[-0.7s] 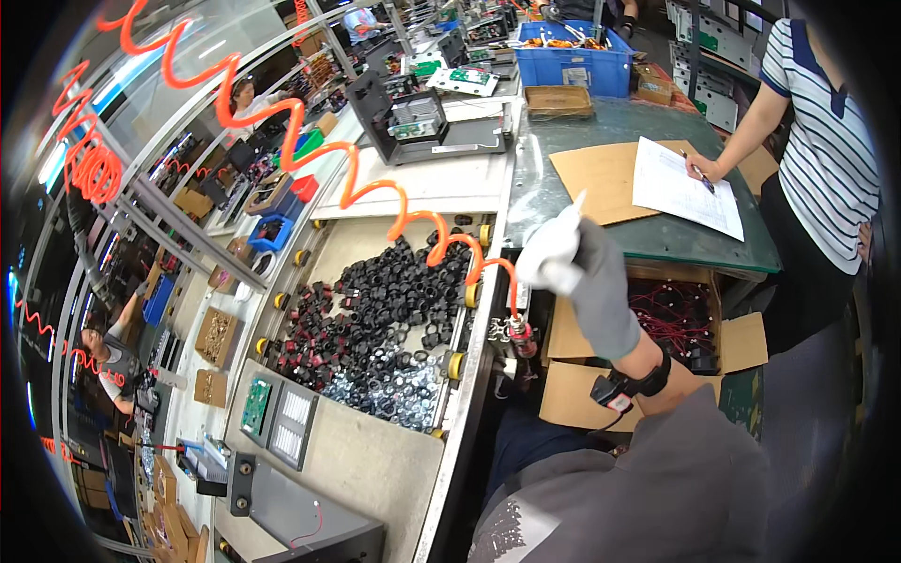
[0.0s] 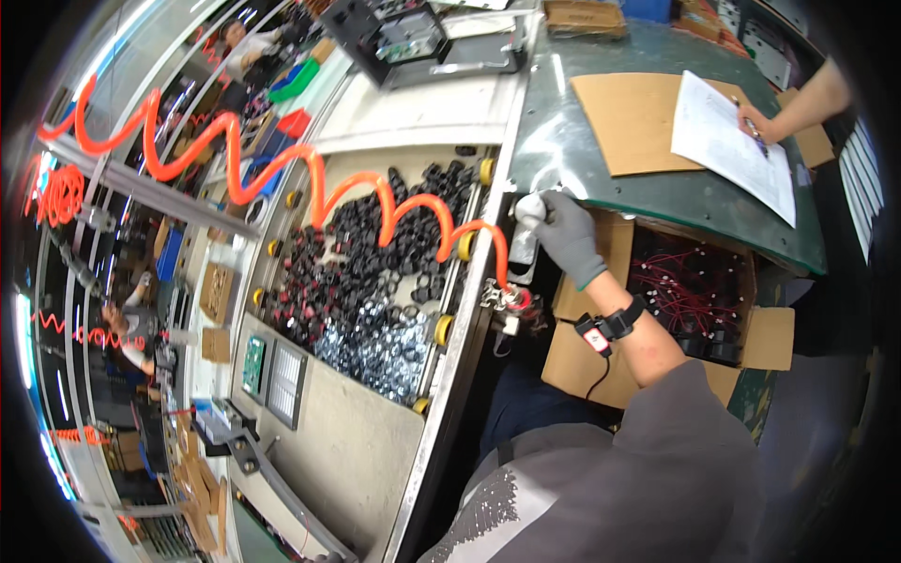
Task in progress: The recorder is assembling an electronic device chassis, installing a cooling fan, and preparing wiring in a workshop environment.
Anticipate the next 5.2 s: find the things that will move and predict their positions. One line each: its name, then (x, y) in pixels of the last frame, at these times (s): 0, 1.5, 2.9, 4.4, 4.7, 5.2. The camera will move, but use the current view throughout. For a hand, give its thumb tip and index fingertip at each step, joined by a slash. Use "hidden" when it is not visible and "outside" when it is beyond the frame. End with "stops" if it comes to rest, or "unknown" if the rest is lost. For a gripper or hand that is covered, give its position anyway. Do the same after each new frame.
white plastic squeeze bottle: (529, 215) (492, 254) stops
dark gray metal chassis with fan: (289, 504) (302, 535) (305, 471) (302, 396) stops
left hand: outside outside (357, 526)/(360, 528) (290, 529)/(293, 531) (298, 521)/(300, 521) outside
right hand: (526, 217)/(534, 200) (305, 420)/(310, 408) (429, 318)/(419, 318) (380, 308)/(369, 301) (374, 318)/(364, 312) (370, 300)/(361, 285)

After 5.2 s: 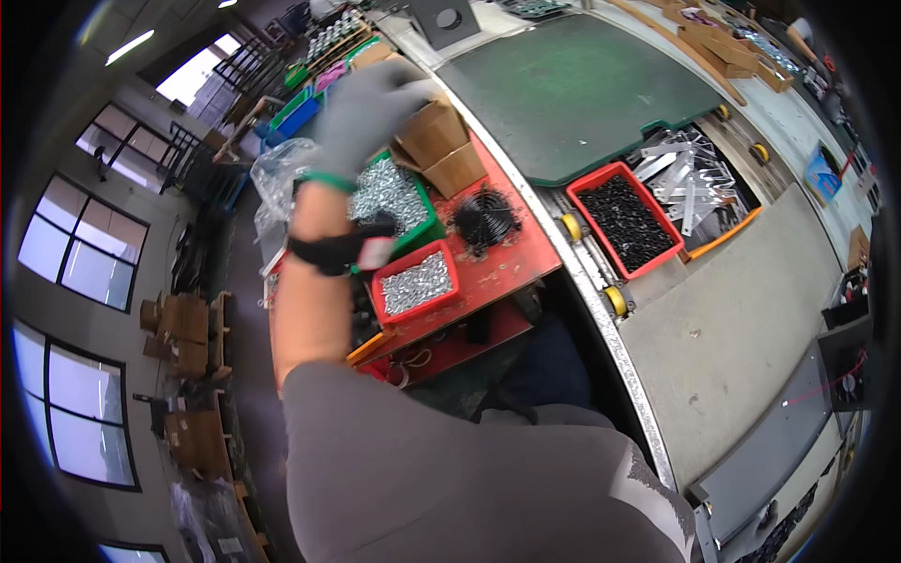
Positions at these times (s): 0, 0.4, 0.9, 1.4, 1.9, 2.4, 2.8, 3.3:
red and black wire with white connector: hidden hidden hidden (809, 403) (785, 482) (753, 512) (741, 526) (738, 534)
small silver bolt: hidden hidden hidden (781, 529) (790, 513) stops
left hand: (428, 87)/(419, 84) (278, 252)/(274, 248) (240, 142)/(244, 129) (802, 383)/(815, 389) (784, 474)/(788, 470) (747, 528)/(751, 511) (728, 537)/(732, 539) (720, 540)/(722, 547)
right hand: (763, 507)/(773, 504) (763, 505)/(773, 501) (763, 511)/(770, 506) (775, 540)/(788, 521) (784, 527)/(794, 508) (785, 525)/(798, 506) (789, 528)/(805, 503) (791, 529)/(805, 501)

